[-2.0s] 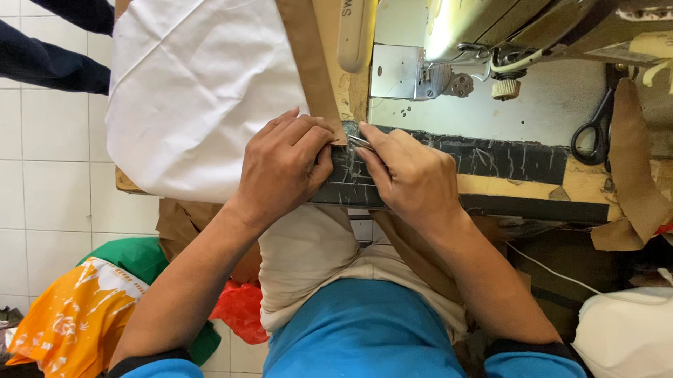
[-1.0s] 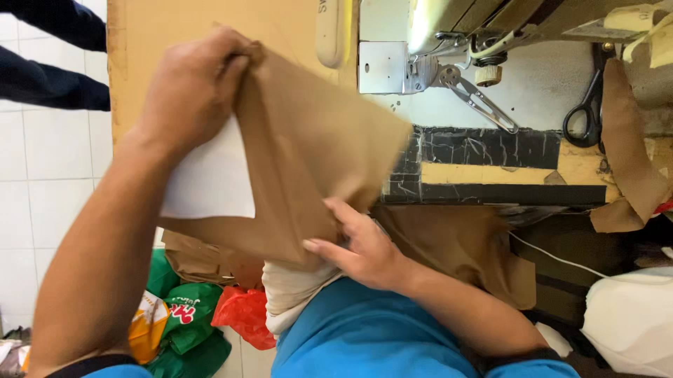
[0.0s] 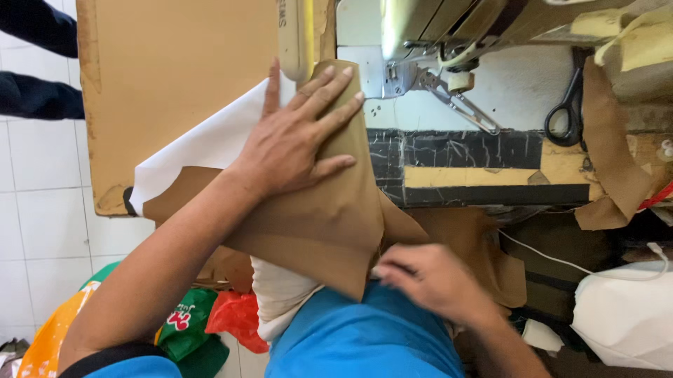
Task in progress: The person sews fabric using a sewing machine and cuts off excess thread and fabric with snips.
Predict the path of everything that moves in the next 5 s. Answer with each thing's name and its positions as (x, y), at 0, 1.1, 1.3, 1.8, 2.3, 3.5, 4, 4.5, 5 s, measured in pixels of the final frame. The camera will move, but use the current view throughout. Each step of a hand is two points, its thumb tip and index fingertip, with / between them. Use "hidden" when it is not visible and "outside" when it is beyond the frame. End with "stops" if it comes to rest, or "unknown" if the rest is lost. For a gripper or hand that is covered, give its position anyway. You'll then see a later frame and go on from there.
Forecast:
brown fabric piece with white lining: (289, 194) (299, 198) (297, 193) (300, 191) (302, 180) (307, 169) (302, 174) (306, 165) (292, 146)
left hand: (358, 161)/(363, 94) (380, 177)/(377, 113) (381, 176)/(379, 111) (381, 176)/(380, 111) (386, 160)/(387, 92) (385, 154)/(386, 85) (363, 137)/(370, 73) (337, 152)/(346, 131) (373, 167)/(382, 117)
right hand: (377, 273)/(379, 276) (404, 121)/(393, 103) (425, 101)/(427, 68) (425, 90)/(403, 73) (415, 106)/(409, 66) (415, 104)/(406, 62) (387, 169)/(381, 132) (392, 200)/(379, 176) (392, 216)/(383, 190)

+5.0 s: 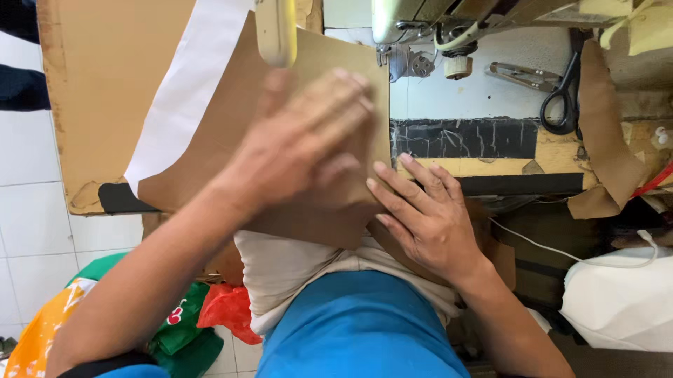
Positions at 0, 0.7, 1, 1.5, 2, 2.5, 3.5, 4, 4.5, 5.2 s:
brown fabric piece with white lining: (273, 136) (269, 127) (268, 122) (267, 109) (265, 104) (267, 101) (274, 94) (278, 98) (274, 100) (268, 119)
left hand: (360, 159)/(368, 105) (369, 205)/(392, 143) (371, 208)/(395, 136) (371, 191)/(392, 122) (365, 190)/(389, 122) (369, 190)/(385, 124) (361, 165)/(380, 99) (349, 191)/(363, 167) (344, 150)/(346, 153) (361, 196)/(377, 132)
right hand: (381, 209)/(371, 183) (413, 100)/(392, 76) (412, 95)/(383, 76) (408, 89)/(381, 75) (405, 92)/(380, 76) (406, 91)/(379, 75) (408, 99)/(381, 80) (398, 207)/(402, 166) (341, 256)/(331, 249) (412, 143)/(396, 127)

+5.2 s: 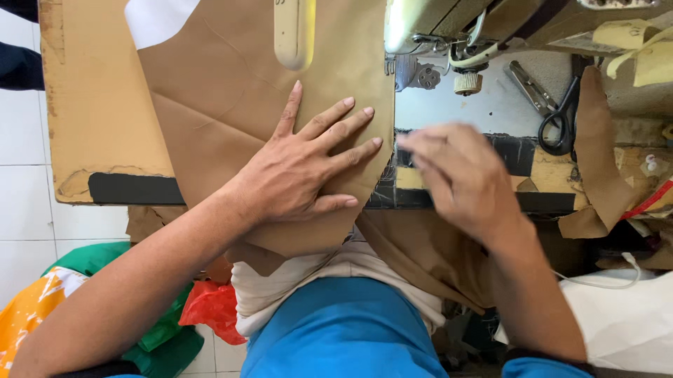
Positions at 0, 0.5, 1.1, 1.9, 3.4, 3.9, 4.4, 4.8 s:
brown fabric piece with white lining: (273, 121) (270, 113) (268, 105) (267, 98) (262, 97) (258, 95) (179, 105) (185, 147)
metal thread snips: (532, 89) (532, 89) (532, 89) (532, 89) (532, 89) (532, 89) (532, 89) (506, 76)
left hand: (361, 204)/(381, 142) (362, 222)/(390, 157) (364, 205)/(390, 141) (352, 172)/(383, 112) (368, 37)/(364, 22) (367, 25)/outside (278, 77)/(261, 1) (295, 126)/(281, 69)
right hand: (416, 156)/(401, 139) (431, 103)/(390, 92) stops

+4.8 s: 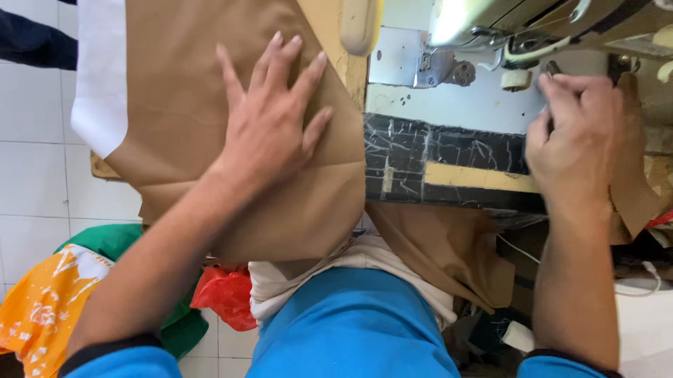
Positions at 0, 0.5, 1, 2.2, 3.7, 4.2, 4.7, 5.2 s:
brown fabric piece with white lining: (226, 126) (225, 138) (231, 122) (230, 146) (234, 153) (232, 167) (248, 167) (281, 179)
metal thread snips: (552, 71) (517, 105) (516, 133) (529, 95) (385, 117) (295, 66) (508, 117) (546, 140)
left hand: (333, 112)/(324, 54) (334, 87)/(319, 21) (335, 87)/(324, 20) (318, 97)/(277, 28) (349, 183)/(329, 104) (341, 220)/(335, 144) (197, 93)/(147, 75) (318, 181)/(312, 182)
right hand: (551, 106)/(550, 74) (515, 99)/(519, 95) (489, 137)/(484, 129) (524, 101)/(546, 80) (393, 120)/(384, 87) (323, 82)/(301, 51) (501, 121)/(512, 92) (344, 205)/(307, 136)

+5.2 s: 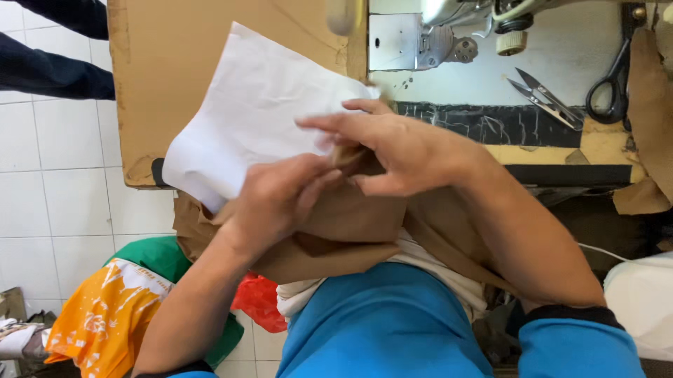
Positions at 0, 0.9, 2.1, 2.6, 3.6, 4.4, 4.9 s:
brown fabric piece with white lining: (289, 168) (368, 160) (374, 156) (380, 151) (385, 146) (388, 145) (394, 145)
left hand: (326, 168)/(320, 169) (277, 69)/(266, 56) (413, 162)/(422, 85) (422, 148)/(425, 71) (416, 152)/(428, 72) (417, 156)/(429, 75) (411, 209)/(433, 136)
right hand: (352, 188)/(310, 124) (496, 93)/(506, 68) (477, 44)/(490, 28) (439, 88)/(441, 36) (440, 71)/(442, 30) (450, 108)/(453, 54) (499, 140)/(483, 101)

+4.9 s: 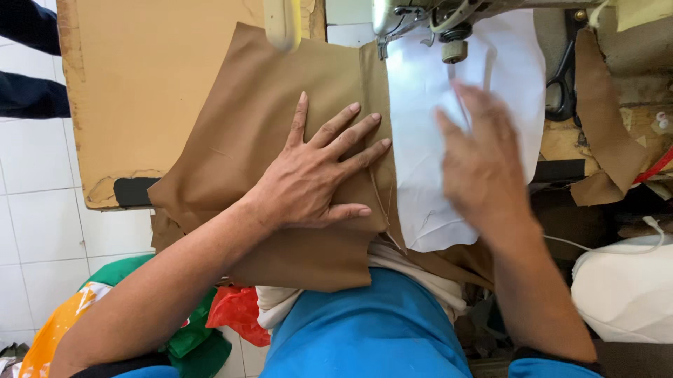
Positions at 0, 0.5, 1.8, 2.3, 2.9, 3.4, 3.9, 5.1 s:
brown fabric piece with white lining: (352, 152) (354, 144) (343, 123) (353, 114) (357, 116) (350, 108) (342, 93) (335, 86)
left hand: (373, 214)/(390, 142) (368, 207)/(390, 135) (368, 213)/(387, 141) (368, 212)/(388, 141) (365, 226)/(386, 159) (365, 224)/(391, 160) (352, 182)/(384, 115) (358, 181)/(380, 107)
right hand: (454, 143)/(436, 106) (408, 139)/(397, 104) (482, 104)/(490, 75) (542, 59)/(550, 53) (406, 137)/(393, 112) (408, 143)/(394, 116) (408, 107)/(393, 75) (470, 112)/(454, 109)

